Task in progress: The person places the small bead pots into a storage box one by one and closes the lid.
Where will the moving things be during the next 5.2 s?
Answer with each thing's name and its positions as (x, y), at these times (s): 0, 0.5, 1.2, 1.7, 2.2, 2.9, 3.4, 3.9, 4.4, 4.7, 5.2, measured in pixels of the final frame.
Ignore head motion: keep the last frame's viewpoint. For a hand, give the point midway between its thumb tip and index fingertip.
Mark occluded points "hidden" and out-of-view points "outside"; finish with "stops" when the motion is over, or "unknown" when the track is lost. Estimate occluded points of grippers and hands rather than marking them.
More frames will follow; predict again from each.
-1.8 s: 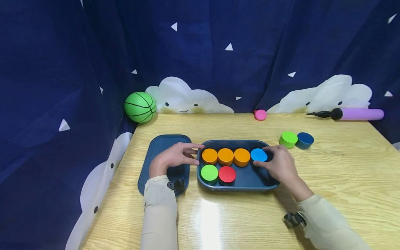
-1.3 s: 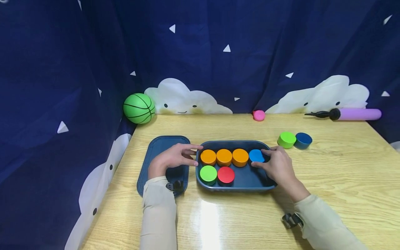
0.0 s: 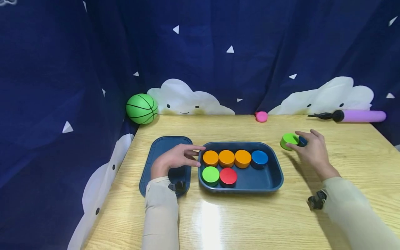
green bead pot: (289, 142) (289, 141) (286, 141) (277, 142) (270, 144) (270, 144) (270, 144) (267, 142) (270, 142) (277, 142) (279, 145)
right hand: (293, 138) (291, 138) (288, 139) (278, 139) (288, 143) (280, 145) (274, 145) (271, 142) (274, 142) (279, 140) (280, 140)

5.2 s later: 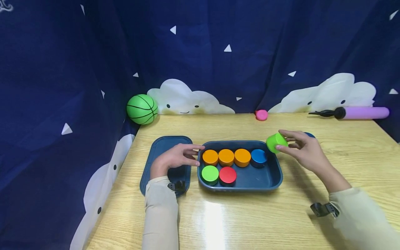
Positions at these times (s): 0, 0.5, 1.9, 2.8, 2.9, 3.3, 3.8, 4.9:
green bead pot: (276, 143) (260, 157) (245, 175) stops
right hand: (279, 138) (260, 154) (242, 174) (263, 154) (272, 148) (304, 136) (311, 137) (306, 137)

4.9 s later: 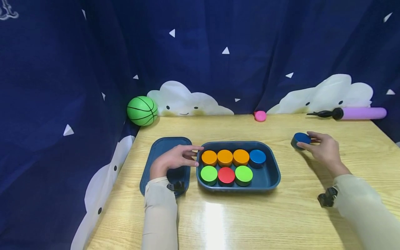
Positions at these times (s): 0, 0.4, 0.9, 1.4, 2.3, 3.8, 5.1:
blue bead pot: (301, 141) (292, 141) (277, 152) (267, 165) (261, 174) stops
dark blue storage box lid: (166, 165) (166, 165) (166, 165) (166, 165) (166, 165) (165, 167) (213, 142)
right hand: (304, 137) (296, 138) (280, 150) (269, 163) (263, 172) (183, 153) (245, 134)

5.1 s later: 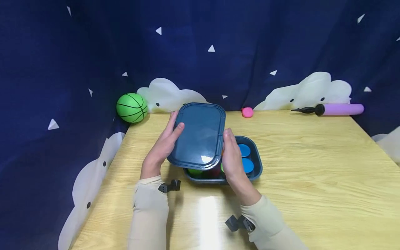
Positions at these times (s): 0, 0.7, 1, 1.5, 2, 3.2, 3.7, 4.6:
dark blue storage box lid: (198, 136) (228, 132) (230, 135) (234, 136) (236, 132) (234, 129) (230, 127) (227, 129)
left hand: (181, 116) (222, 129) (227, 131) (233, 132) (235, 127) (233, 121) (220, 120) (201, 114)
right hand: (228, 128) (258, 121) (250, 121) (242, 122) (246, 118) (238, 122) (240, 120) (262, 113)

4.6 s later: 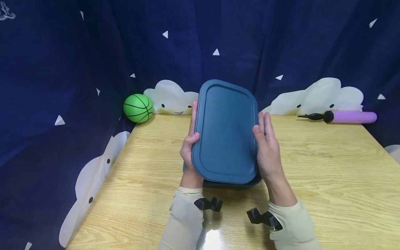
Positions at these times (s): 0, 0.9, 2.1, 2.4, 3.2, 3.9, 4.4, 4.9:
dark blue storage box lid: (226, 132) (227, 134) (233, 151) (230, 161) (229, 169) stops
left hand: (200, 116) (201, 119) (219, 131) (221, 138) (222, 151) (209, 162) (198, 175) (202, 181)
right hand: (263, 117) (266, 116) (266, 144) (257, 159) (247, 168) (264, 155) (262, 157) (255, 159)

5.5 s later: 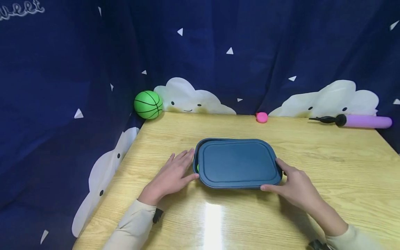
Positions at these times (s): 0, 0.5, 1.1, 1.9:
left hand: (198, 162) (201, 161) (214, 150) unknown
right hand: (269, 171) (265, 175) (261, 156) (244, 152)

